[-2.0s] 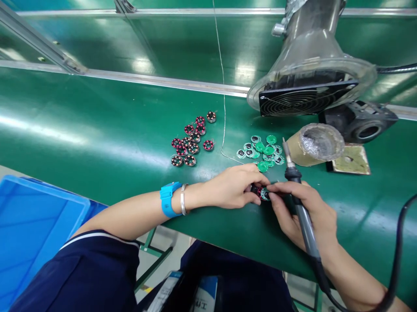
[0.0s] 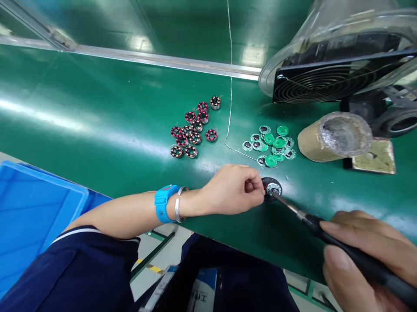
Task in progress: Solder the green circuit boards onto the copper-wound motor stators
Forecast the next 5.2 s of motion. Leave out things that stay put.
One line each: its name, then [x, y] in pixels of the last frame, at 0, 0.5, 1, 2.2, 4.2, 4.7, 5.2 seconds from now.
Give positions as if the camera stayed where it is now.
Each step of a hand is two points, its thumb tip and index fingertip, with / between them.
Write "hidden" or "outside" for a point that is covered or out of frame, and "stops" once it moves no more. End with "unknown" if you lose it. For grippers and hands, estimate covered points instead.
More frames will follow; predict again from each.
soldering iron: [345, 247] [342, 244] hidden [342, 219] [310, 216] hidden hidden
stator with green circuit board: [273, 191] [273, 190] [273, 190] [273, 191] [272, 206] [230, 198] [230, 198]
copper-wound stator: [211, 135] [211, 135] [211, 135] [211, 135] [211, 135] [212, 137] [220, 149]
left hand: [258, 193]/[259, 196] [258, 194]/[258, 196] [258, 193]/[258, 196] [260, 194]/[260, 196] [266, 213]/[258, 210] [210, 157]/[219, 139] [221, 159]/[226, 146]

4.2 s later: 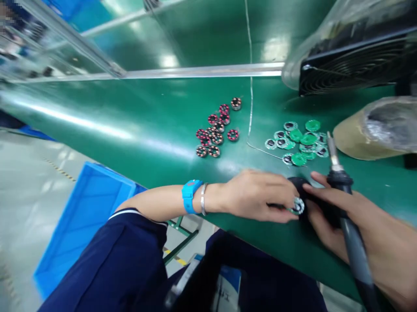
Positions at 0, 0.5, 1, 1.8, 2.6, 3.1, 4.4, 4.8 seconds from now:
soldering iron: [349, 221] hidden hidden [343, 216] [327, 211] [373, 220] [351, 209] [354, 212]
stator with green circuit board: [298, 206] [251, 196] stops
copper-wound stator: [233, 135] [231, 136] [240, 147] [297, 194] [297, 189] [300, 189] stops
round green circuit board: [288, 159] [288, 159] [288, 159] [288, 159] [288, 159] [282, 159] [296, 193] [298, 191]
left hand: [292, 214]/[282, 210] [229, 155]/[238, 137] [240, 158]/[245, 144] [296, 195]/[298, 190] [283, 190]/[278, 191] [281, 164]/[284, 156] [288, 195]/[300, 176] [287, 183]/[290, 189]

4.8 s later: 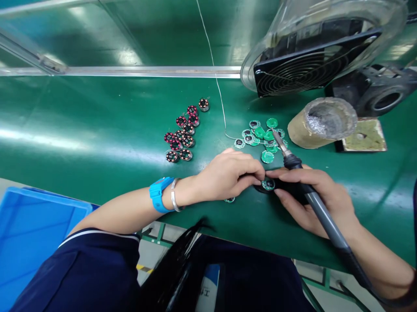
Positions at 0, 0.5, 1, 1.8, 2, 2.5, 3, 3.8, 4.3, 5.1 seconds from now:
soldering iron: [309, 195] [301, 201] [301, 208] [303, 199] [310, 209] [340, 212] [347, 244] [337, 241] [323, 217] [307, 191]
left hand: [258, 178]/[262, 183] [260, 183]/[263, 185] [260, 186]/[262, 181] [260, 180]/[264, 183] [260, 181]/[262, 181] [258, 179]/[261, 183] [259, 180]/[261, 182] [258, 180]/[262, 182] [258, 180]/[261, 182] [268, 195]/[262, 196]
right hand: [277, 192]/[279, 179] [272, 191]/[269, 181] [275, 190]/[270, 186] [276, 188]/[271, 180] [279, 191]/[274, 191] [302, 197]/[298, 184] [327, 235]/[318, 224] [312, 223]/[305, 217] unknown

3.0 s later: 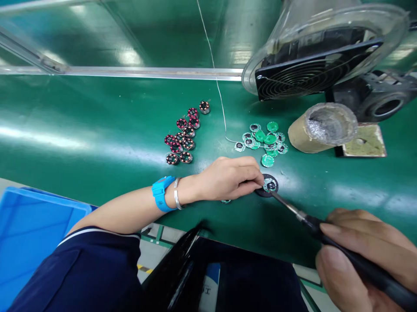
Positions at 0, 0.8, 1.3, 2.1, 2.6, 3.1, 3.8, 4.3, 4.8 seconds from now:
soldering iron: [345, 251] [335, 248] [322, 223] [306, 196] [305, 195] [302, 208] [299, 216] [340, 229] [332, 226]
left hand: [259, 184]/[261, 186] [258, 184]/[261, 186] [258, 184]/[261, 186] [268, 200]/[262, 200] [262, 190]/[262, 190] [268, 191]/[259, 189] [257, 187]/[256, 189] stops
right hand: [326, 241]/[317, 231] [311, 229]/[304, 223] unknown

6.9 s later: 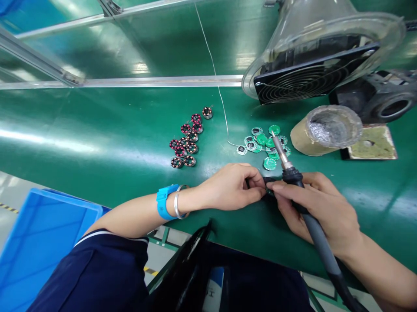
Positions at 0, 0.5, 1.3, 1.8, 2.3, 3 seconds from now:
soldering iron: [306, 213] [305, 216] [337, 225] [335, 226] [355, 216] [326, 204]
round green circuit board: [270, 191] [271, 189] [273, 187] [272, 187] [272, 188] [285, 192]
left hand: [262, 192]/[261, 193] [258, 190]/[259, 192] [257, 189]/[260, 193] [257, 190]/[260, 193] [258, 189]/[259, 193] [267, 196]/[273, 186]
right hand: [282, 193]/[270, 189] [283, 196]/[268, 188] [326, 221]/[309, 211] [327, 221]/[313, 214] [341, 215]/[323, 190] [288, 197]/[293, 182]

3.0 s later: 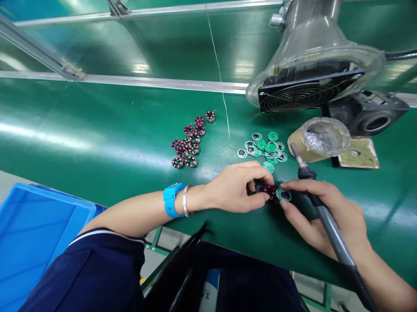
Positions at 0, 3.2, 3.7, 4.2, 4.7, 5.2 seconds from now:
soldering iron: [319, 206] hidden hidden [349, 215] [316, 217] [309, 214]
copper-wound stator: [270, 192] hidden [189, 55] stops
round green circuit board: [283, 194] hidden [188, 51] stops
copper-wound stator: [210, 115] [210, 115] [209, 117] [231, 166] [248, 180] [267, 196]
left hand: [265, 198]/[272, 189] [205, 76]/[208, 68] [211, 115]/[208, 100] [230, 172]/[240, 166] [256, 192]/[277, 203] [259, 190]/[273, 199]

